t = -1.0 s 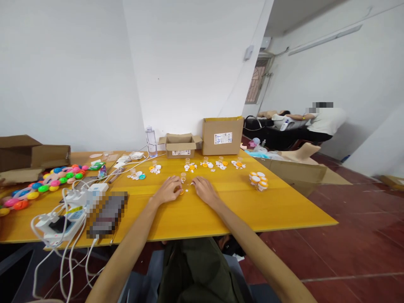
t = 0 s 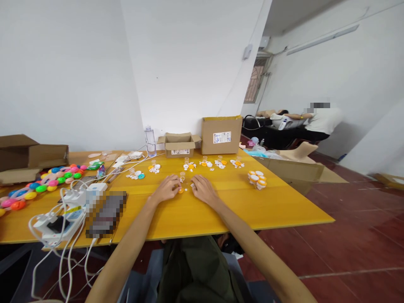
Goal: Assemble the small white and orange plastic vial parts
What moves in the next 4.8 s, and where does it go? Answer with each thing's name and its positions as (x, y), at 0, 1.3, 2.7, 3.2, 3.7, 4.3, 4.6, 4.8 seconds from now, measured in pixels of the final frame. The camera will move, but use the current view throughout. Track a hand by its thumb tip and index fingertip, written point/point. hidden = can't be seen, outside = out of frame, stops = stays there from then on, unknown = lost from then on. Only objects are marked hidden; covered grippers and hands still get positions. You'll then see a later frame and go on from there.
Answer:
right hand: (194, 186)/(188, 185) (180, 195)/(181, 191) (181, 195)/(181, 192) (180, 194)/(178, 192) (180, 196)/(180, 193) (180, 196)/(178, 193) (180, 196)/(180, 193) (180, 195)/(181, 193)

